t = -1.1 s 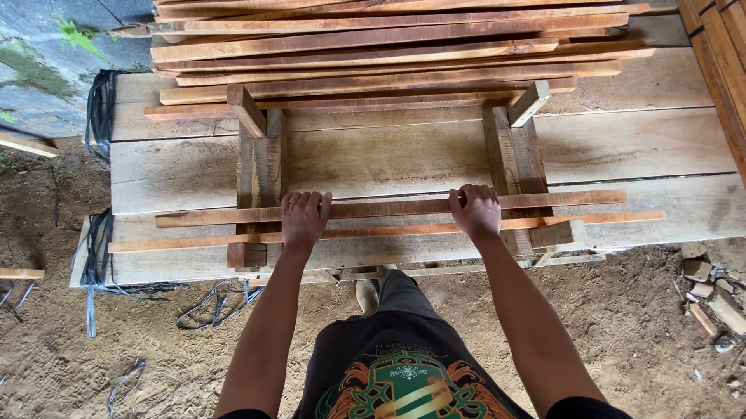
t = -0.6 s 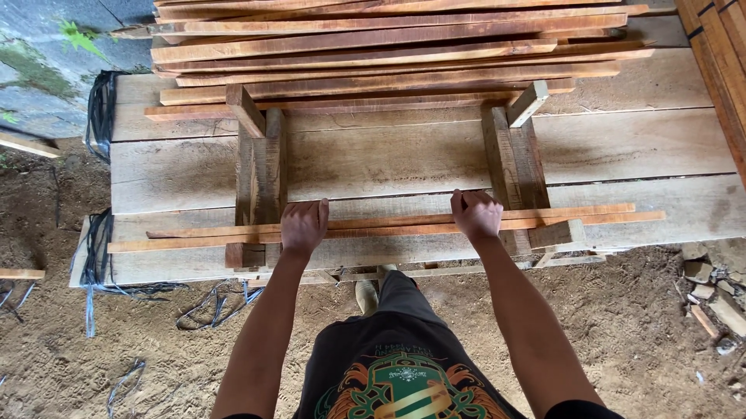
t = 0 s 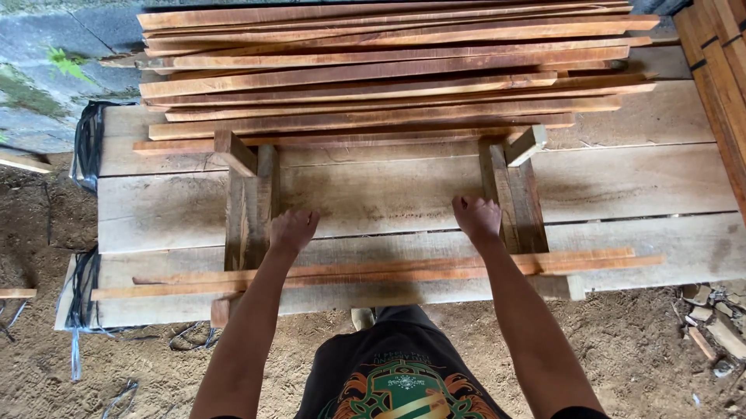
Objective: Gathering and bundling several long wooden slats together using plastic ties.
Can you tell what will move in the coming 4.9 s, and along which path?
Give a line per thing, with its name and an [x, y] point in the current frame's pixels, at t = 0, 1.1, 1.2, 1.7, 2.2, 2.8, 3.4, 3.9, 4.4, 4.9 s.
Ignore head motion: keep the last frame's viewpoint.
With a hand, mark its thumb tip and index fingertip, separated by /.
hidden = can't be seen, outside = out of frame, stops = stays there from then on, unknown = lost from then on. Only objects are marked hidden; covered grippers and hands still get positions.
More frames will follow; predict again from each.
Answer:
pale wooden slat with a pointed tip: [385, 70] [396, 69] [392, 72] [361, 88] [368, 97] stops
long orange-brown wooden slat: [396, 54] [396, 54] [396, 54] [396, 54] [396, 54] [378, 56] [366, 0] stops
pinkish-brown wooden slat: hidden [377, 17] [377, 17] [377, 17] [377, 17] [377, 17] [369, 32] [364, 53] [362, 109] [362, 109]
thick reddish wooden slat: [379, 12] [379, 12] [379, 12] [379, 12] [379, 12] [379, 12] [379, 12] [379, 12] [379, 12] [365, 43]
left hand: [313, 210]/[304, 229] [293, 80]/[291, 75] [289, 82]/[289, 78] [265, 92]/[267, 81] [285, 83]/[276, 58] [312, 77]/[292, 60] [290, 43]/[276, 30] [310, 51]/[288, 40] [296, 35]/[281, 41] [295, 35]/[273, 22]
right hand: [454, 198]/[460, 214] [433, 73]/[442, 51] [438, 78]/[444, 50] [429, 96]/[437, 67] [433, 56]/[439, 35] [424, 75]/[435, 50] [428, 37]/[435, 19] [402, 39]/[422, 17] [420, 32]/[434, 39] [410, 20]/[431, 12]

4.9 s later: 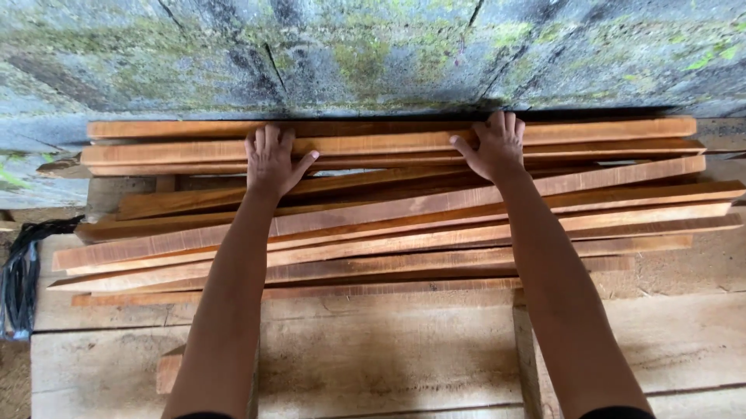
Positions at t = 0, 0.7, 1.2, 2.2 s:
thick reddish wooden slat: [390, 143] [398, 177] stops
orange wooden slat: [394, 161] [384, 155] [386, 160] [404, 245]
left hand: [313, 156]/[287, 138] [322, 150]/[295, 145] [321, 155]/[303, 157] [306, 262]/[315, 234]
right hand: [449, 146]/[474, 134] [438, 140]/[464, 136] [442, 145]/[471, 152] [473, 246]/[484, 228]

